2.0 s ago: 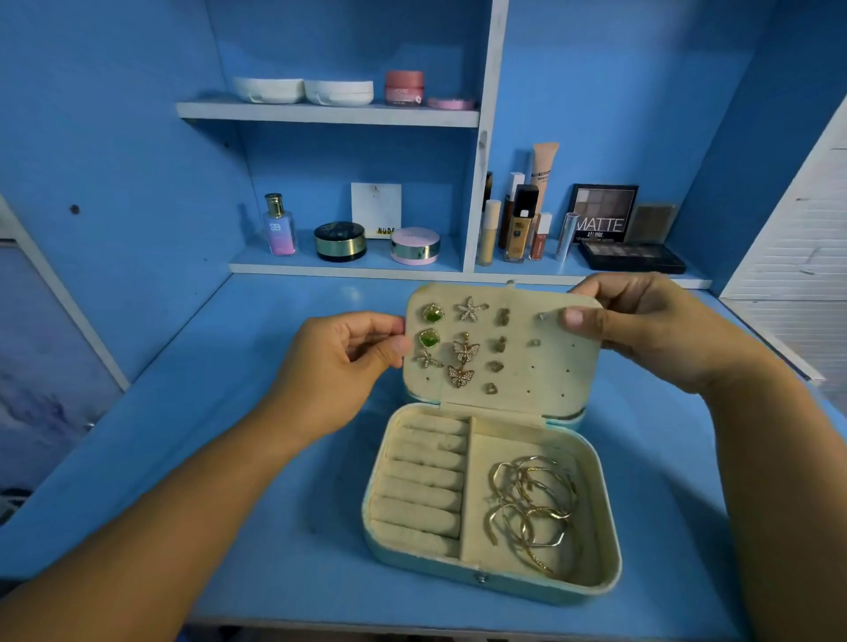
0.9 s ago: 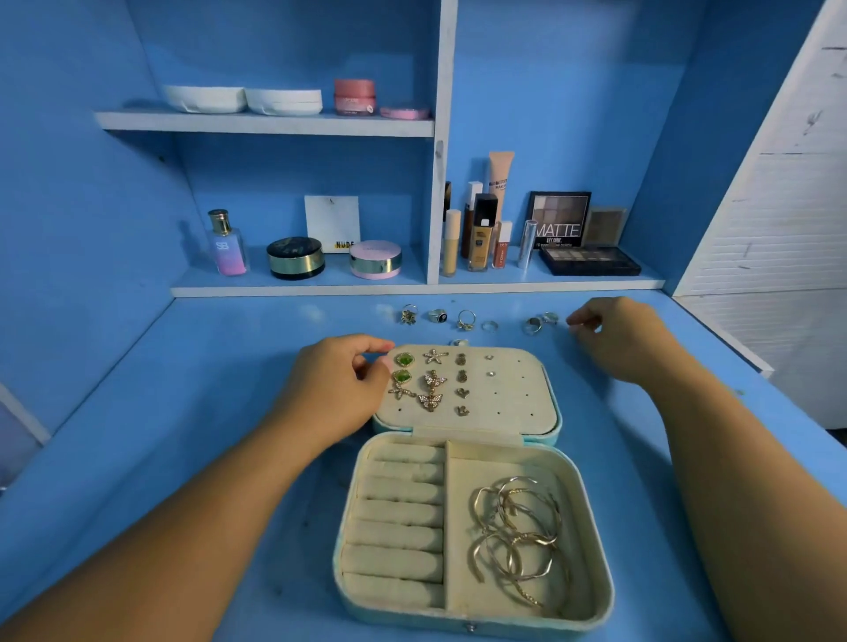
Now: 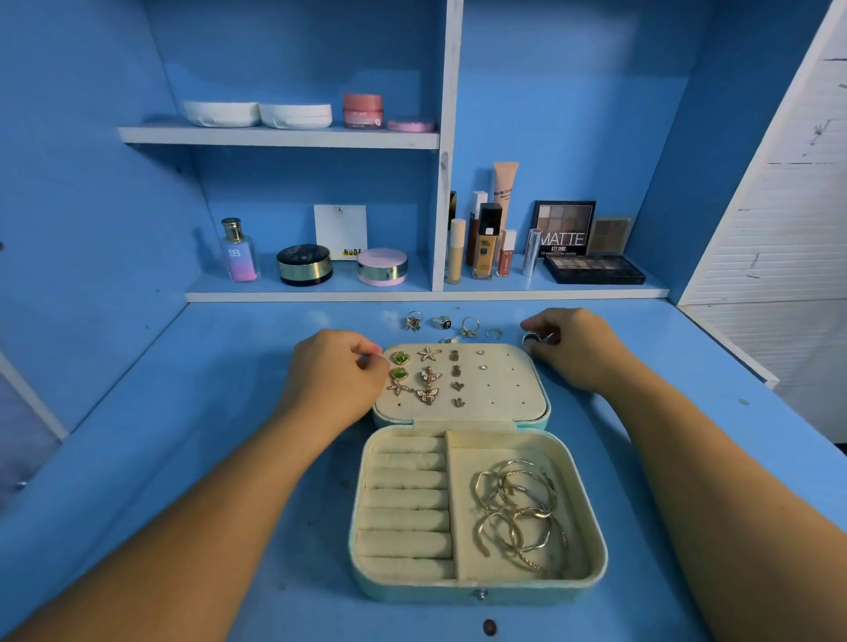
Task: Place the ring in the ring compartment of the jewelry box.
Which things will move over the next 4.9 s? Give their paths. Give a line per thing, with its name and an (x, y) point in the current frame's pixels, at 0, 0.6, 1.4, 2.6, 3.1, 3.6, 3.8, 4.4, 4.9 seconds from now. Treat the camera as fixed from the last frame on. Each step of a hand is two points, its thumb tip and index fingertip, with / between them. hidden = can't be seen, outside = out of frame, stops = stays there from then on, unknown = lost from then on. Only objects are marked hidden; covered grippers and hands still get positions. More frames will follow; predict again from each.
silver spider-shaped ring: (413, 322) (415, 324) (381, 424) hidden (410, 454) (406, 447) stops
ring with multicolored stones: (531, 339) (533, 318) (467, 375) (467, 372) (468, 372) (434, 460) (430, 464) (423, 472) (428, 465)
left hand: (377, 351)/(378, 353) (418, 313)/(420, 312) (425, 433)/(390, 436) (417, 456)/(423, 437) (419, 466)/(431, 443) (360, 393)/(363, 357) stops
right hand: (524, 341)/(522, 326) (520, 317)/(519, 310) (460, 382)/(446, 369) (455, 381)/(446, 372) (455, 386)/(444, 370) (434, 482)/(421, 454) (425, 485)/(415, 454) (421, 478)/(411, 467) (539, 331)/(544, 310)

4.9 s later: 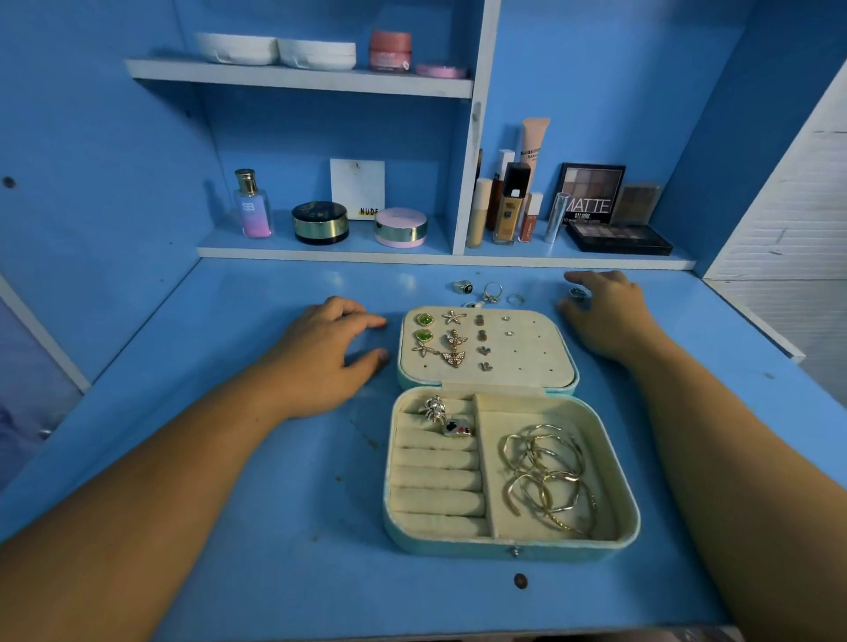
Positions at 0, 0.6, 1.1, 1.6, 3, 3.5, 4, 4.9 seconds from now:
ring with round black stone: (463, 286) (463, 286) (454, 338) (436, 434) (419, 439) stops
wide patterned silver ring: (578, 293) (556, 296) (559, 287) (517, 311) (457, 463) stops
left hand: (383, 351)/(384, 320) (454, 272)/(459, 260) (459, 278)/(453, 280) (438, 429)/(449, 424) (368, 354)/(354, 327) (359, 351)/(354, 325) (366, 350)/(357, 326) (370, 332)/(365, 312)
right hand: (563, 299)/(568, 278) (547, 298)/(542, 290) (548, 287)/(549, 280) (508, 308)/(508, 303) (469, 471)/(452, 449) (454, 482)/(450, 458) (458, 457)/(449, 435) (521, 302)/(522, 296)

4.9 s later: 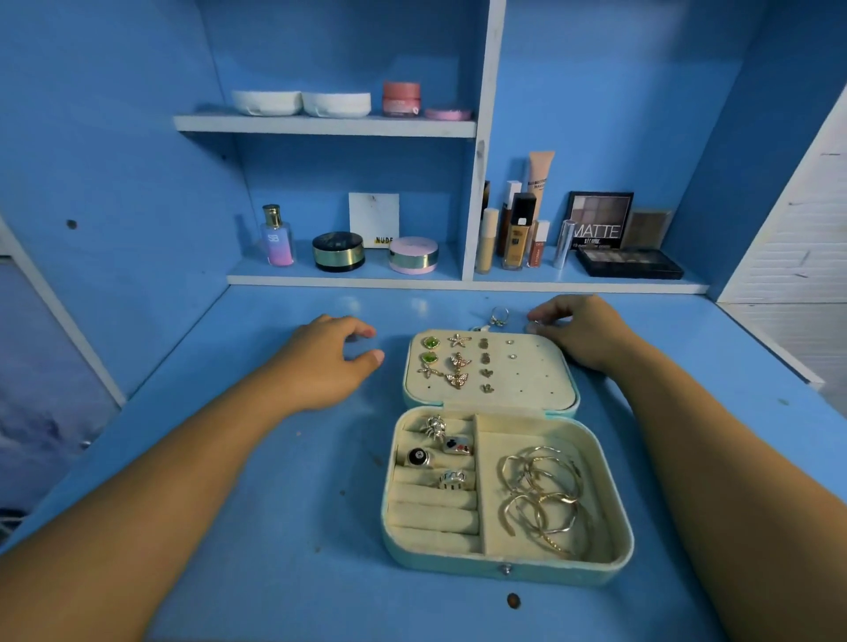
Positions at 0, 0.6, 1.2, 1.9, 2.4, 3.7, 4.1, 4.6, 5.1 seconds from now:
silver ring with butterfly ornament: (498, 318) (500, 316) (401, 344) (373, 488) (371, 469) (432, 498) (429, 500) (415, 500) (415, 500)
thin silver band ring: (532, 324) hidden hidden hidden hidden hidden hidden (462, 443) (455, 507)
left hand: (379, 355)/(375, 336) (507, 322)/(503, 309) (402, 343)/(394, 342) (374, 490)/(391, 455) (380, 486)/(383, 468) (428, 490)/(433, 486) (422, 507)/(423, 514) (390, 382)/(385, 358) (386, 381)/(385, 356)
right hand: (526, 327)/(527, 321) (551, 303)/(542, 295) (505, 328)/(497, 319) (492, 340)/(484, 332) (499, 337)/(491, 331) (499, 338)/(489, 333) (500, 340)/(487, 332) (473, 449)/(454, 429) (452, 523)/(448, 502)

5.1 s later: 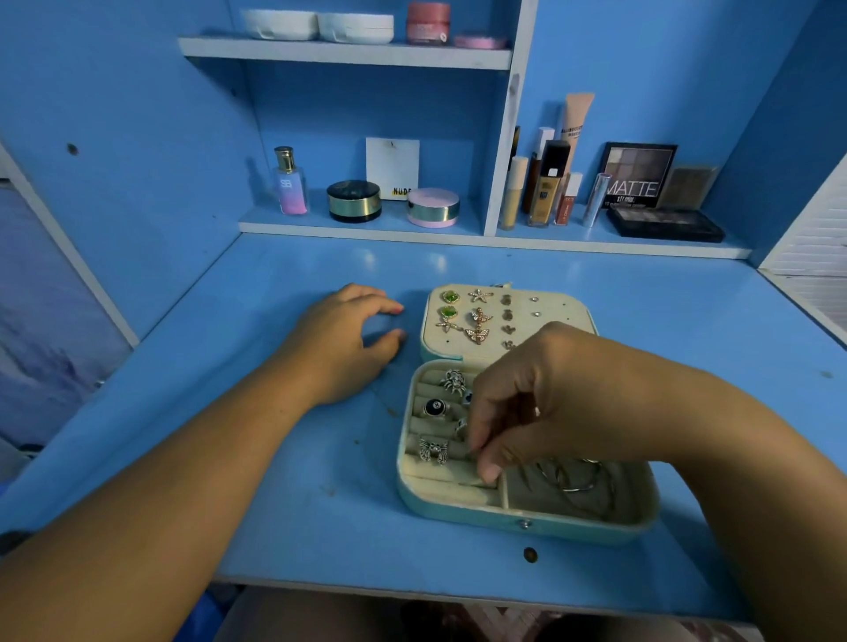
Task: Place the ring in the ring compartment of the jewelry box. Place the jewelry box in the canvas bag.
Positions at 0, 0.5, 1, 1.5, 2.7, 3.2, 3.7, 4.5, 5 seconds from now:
turquoise jewelry box: (520, 424) (520, 424) (494, 346) (492, 369) (477, 374) (478, 373) (480, 364) stops
thin silver band ring: (476, 458) (447, 395) (447, 395) (447, 395) hidden hidden hidden hidden hidden
left hand: (403, 333)/(401, 309) (412, 316)/(414, 318) (406, 296)/(408, 251) (409, 333)/(415, 280) (435, 423)/(428, 373) (436, 415)/(431, 363) (440, 421)/(461, 317) outside outside
right hand: (472, 474)/(468, 454) (548, 293)/(563, 280) (545, 287)/(554, 257) (556, 349)/(564, 297) (478, 458)/(499, 372) (477, 463)/(489, 365) (490, 436)/(490, 326) outside outside

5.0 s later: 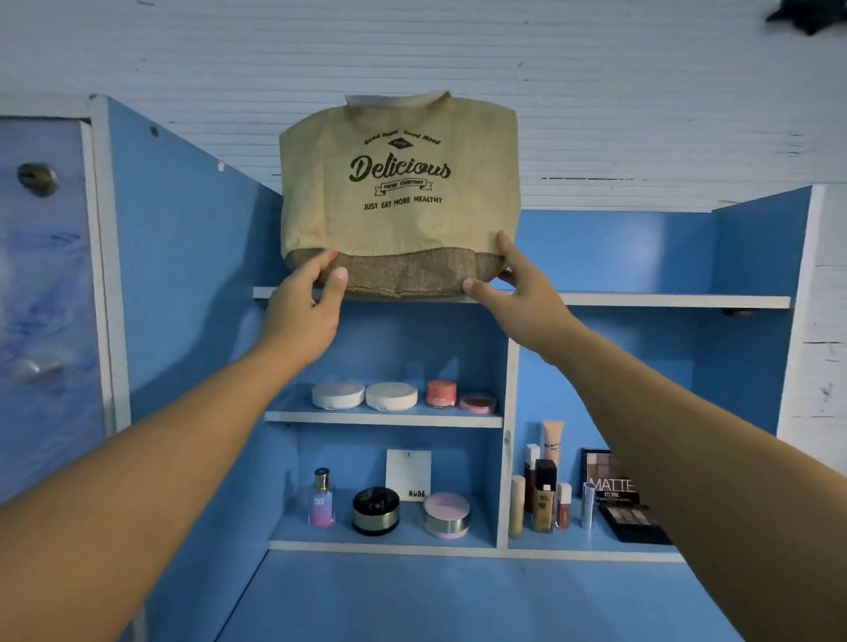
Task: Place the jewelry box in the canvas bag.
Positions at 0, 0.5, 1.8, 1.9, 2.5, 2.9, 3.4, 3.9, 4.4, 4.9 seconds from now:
turquoise jewelry box: outside outside outside outside (599, 565) (617, 538) (615, 470) (573, 607) (547, 635) (523, 639)
beige canvas bag: (400, 197) (509, 231) (509, 549) (509, 549) (509, 549) (511, 601) (535, 598) (536, 597) (581, 622) outside
left hand: (342, 270)/(333, 244) (403, 357)/(335, 256) outside outside (492, 496)/(451, 424) (438, 533)/(412, 471) (440, 499)/(442, 532) (449, 546)/(459, 514) (474, 512)/(484, 499) (482, 564)/(493, 555)
right hand: (464, 280)/(499, 233) (565, 377)/(650, 276) outside outside outside/(672, 556) outside/(698, 526) (695, 593)/(716, 470) outside/(643, 594) outside/(609, 638) outside/(580, 625)

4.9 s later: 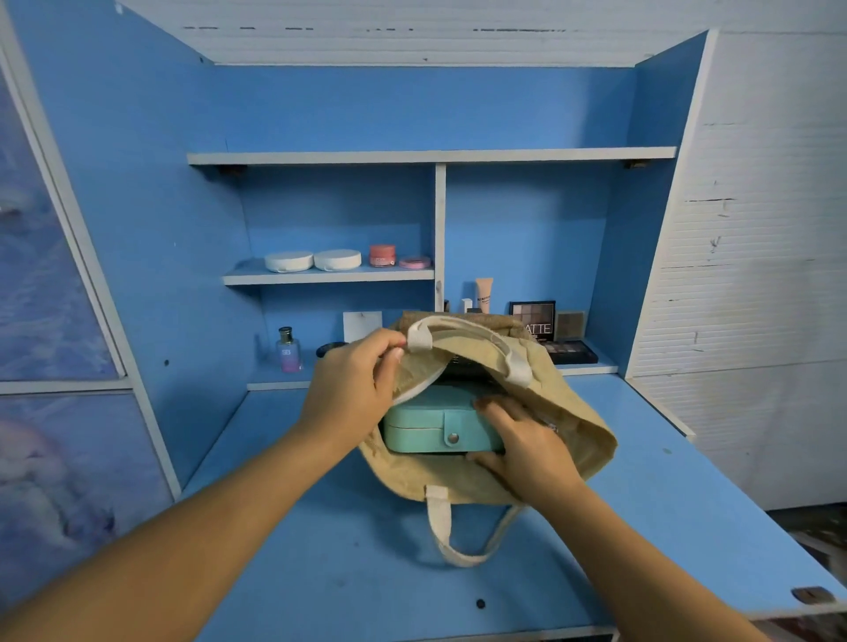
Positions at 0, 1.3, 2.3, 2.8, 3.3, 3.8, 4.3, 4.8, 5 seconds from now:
beige canvas bag: (474, 401) (466, 413) (456, 422) (437, 416) (438, 417) (435, 418) (484, 417) stops
left hand: (396, 348)/(405, 343) (387, 372)/(395, 367) (366, 391)/(379, 389) (503, 485)/(505, 458) (525, 475)/(511, 476) (520, 464)/(511, 477) (408, 457)/(400, 470) (383, 502)/(393, 451) (359, 481)/(402, 430)
right hand: (468, 448)/(476, 396) (464, 474)/(451, 443) (545, 427)/(544, 428) (554, 481)/(529, 438) (548, 484)/(528, 430) (535, 487)/(535, 464) (598, 469)/(595, 453) (576, 514)/(581, 437) (586, 498)/(568, 422)

